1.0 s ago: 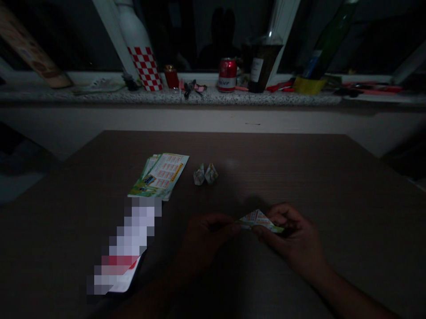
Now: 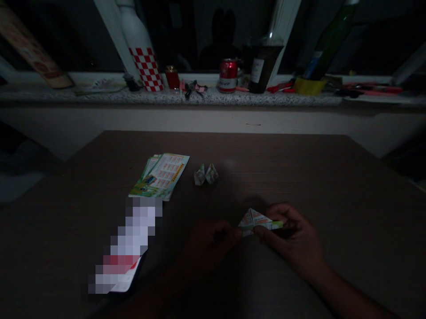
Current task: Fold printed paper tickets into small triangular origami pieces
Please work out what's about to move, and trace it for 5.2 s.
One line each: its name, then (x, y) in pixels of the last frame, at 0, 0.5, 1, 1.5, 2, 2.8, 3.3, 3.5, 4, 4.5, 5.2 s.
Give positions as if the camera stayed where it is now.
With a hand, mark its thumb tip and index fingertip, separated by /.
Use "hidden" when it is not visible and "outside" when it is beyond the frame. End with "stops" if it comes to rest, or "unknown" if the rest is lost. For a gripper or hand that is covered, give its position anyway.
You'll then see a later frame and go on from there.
folded printed paper ticket: (255, 222) (255, 221) (254, 221) (254, 221) (254, 221) (254, 221) (254, 221) (249, 224) (237, 229) stops
left hand: (241, 230)/(237, 249) (242, 233)/(235, 253) (242, 232)/(235, 251) (243, 233)/(236, 251) (243, 232)/(236, 251) (242, 233)/(235, 250) (243, 233)/(236, 249) (247, 238)/(242, 241) (245, 232)/(242, 239) (242, 231)/(240, 239) (245, 234)/(244, 239)
right hand: (257, 228)/(268, 221) (257, 227)/(267, 219) (257, 226)/(267, 219) (257, 227)/(267, 219) (257, 227)/(267, 220) (257, 228)/(267, 220) (259, 224)/(268, 219) (254, 228)/(263, 223) (255, 231)/(260, 228) (251, 228)/(248, 231) (253, 229)/(263, 252)

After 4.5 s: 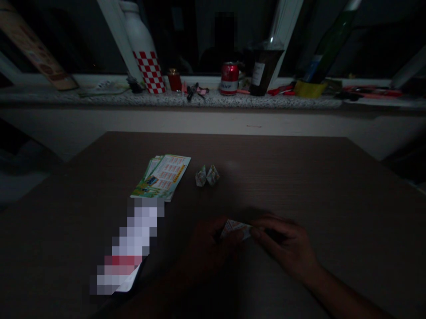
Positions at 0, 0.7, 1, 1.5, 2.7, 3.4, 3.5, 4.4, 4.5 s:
folded printed paper ticket: (236, 229) (237, 231) (235, 227) (233, 226) (237, 217) (240, 223) (241, 224) (254, 241) (255, 243)
left hand: (243, 232)/(240, 241) (246, 235)/(245, 241) (243, 232)/(241, 235) (243, 231)/(239, 231) (230, 229)/(230, 215) (234, 235)/(234, 216) (235, 237)/(234, 217) (235, 226)/(238, 222) (242, 232)/(244, 228)
right hand: (252, 230)/(249, 233) (254, 231)/(264, 253) (256, 229)/(262, 250) (255, 230)/(254, 238) (256, 226)/(251, 228) (249, 233)/(250, 230) (249, 234)/(248, 230) (256, 234)/(260, 243) (257, 236)/(260, 245)

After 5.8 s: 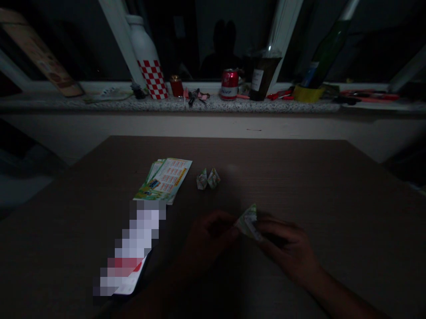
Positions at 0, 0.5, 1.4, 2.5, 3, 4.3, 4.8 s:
folded printed paper ticket: (248, 224) (245, 229) (242, 233) (246, 251) (245, 253) (242, 232) (243, 237)
left hand: (238, 231)/(237, 221) (234, 242)/(241, 234) (242, 243)/(242, 225) (239, 239)/(238, 241) (242, 238)/(242, 243) (243, 242)/(238, 241) (242, 243)/(234, 246)
right hand: (255, 237)/(249, 235) (255, 246)/(249, 242) (254, 239)/(252, 232) (247, 242)/(242, 243) (249, 241)/(248, 246) (246, 242)/(249, 247) (247, 246)/(249, 253)

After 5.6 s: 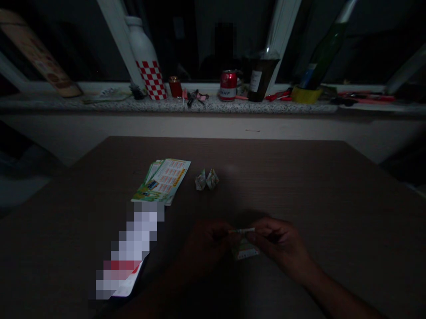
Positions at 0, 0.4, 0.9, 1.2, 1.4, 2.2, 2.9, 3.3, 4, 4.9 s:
folded printed paper ticket: (245, 245) (245, 250) (244, 249) (242, 229) (242, 218) (245, 228) (245, 233) (246, 234) (244, 249) (243, 252)
left hand: (241, 235)/(239, 246) (242, 236)/(240, 245) (240, 233)/(241, 241) (231, 221)/(224, 243) (234, 221)/(233, 247) (241, 238)/(236, 243) (241, 240)/(236, 243) (241, 241)/(236, 231) (242, 239)/(238, 243) (240, 239)/(238, 242)
right hand: (247, 236)/(247, 239) (247, 236)/(247, 240) (246, 235)/(245, 240) (254, 231)/(250, 231) (252, 235)/(247, 227) (243, 240)/(244, 246) (244, 239)/(251, 255) (245, 238)/(252, 255) (245, 239)/(241, 244) (248, 238)/(238, 239)

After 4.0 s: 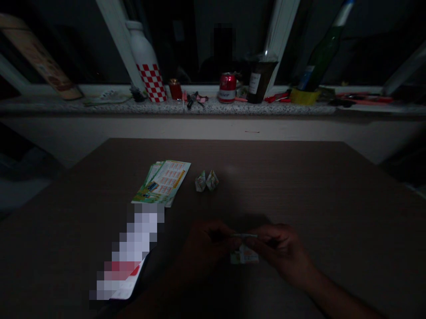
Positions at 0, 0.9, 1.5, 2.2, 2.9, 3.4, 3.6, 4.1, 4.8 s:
folded printed paper ticket: (244, 251) (243, 253) (245, 256) (242, 255) (243, 259) (241, 247) (244, 246) (242, 240) (243, 232)
left hand: (242, 241)/(238, 244) (240, 241)/(238, 244) (241, 241)/(237, 246) (238, 239)/(238, 245) (240, 243)/(241, 245) (239, 237)/(237, 243) (240, 238)/(235, 246) (239, 235)/(229, 249) (241, 239)/(240, 247)
right hand: (245, 241)/(241, 246) (248, 239)/(238, 241) (248, 238)/(246, 245) (243, 242)/(241, 248) (245, 243)/(244, 249) (245, 240)/(245, 243) (245, 239)/(247, 245) (245, 239)/(251, 248) (246, 240)/(251, 251)

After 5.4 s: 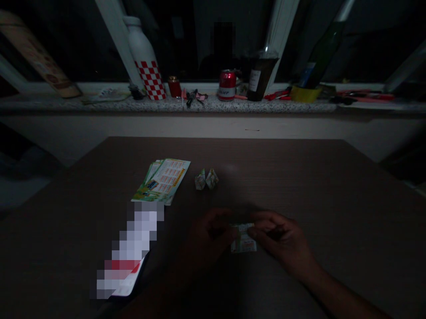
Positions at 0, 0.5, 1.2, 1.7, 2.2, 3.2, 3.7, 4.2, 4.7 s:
folded printed paper ticket: (244, 239) (243, 253) (243, 238) (241, 227) (240, 224) (246, 232) (246, 234) stops
left hand: (236, 231)/(236, 222) (239, 239)/(242, 242) (239, 234)/(239, 237) (242, 234)/(241, 243) (243, 234)/(242, 232) (237, 239)/(239, 231) (241, 249)/(246, 242) (235, 234)/(236, 234) (239, 232)/(234, 237)
right hand: (249, 231)/(248, 223) (243, 239)/(242, 242) (244, 237)/(245, 242) (244, 238)/(245, 242) (246, 233)/(245, 237) (260, 238)/(255, 229) (257, 251)/(251, 241) (256, 236)/(253, 235) (255, 230)/(259, 237)

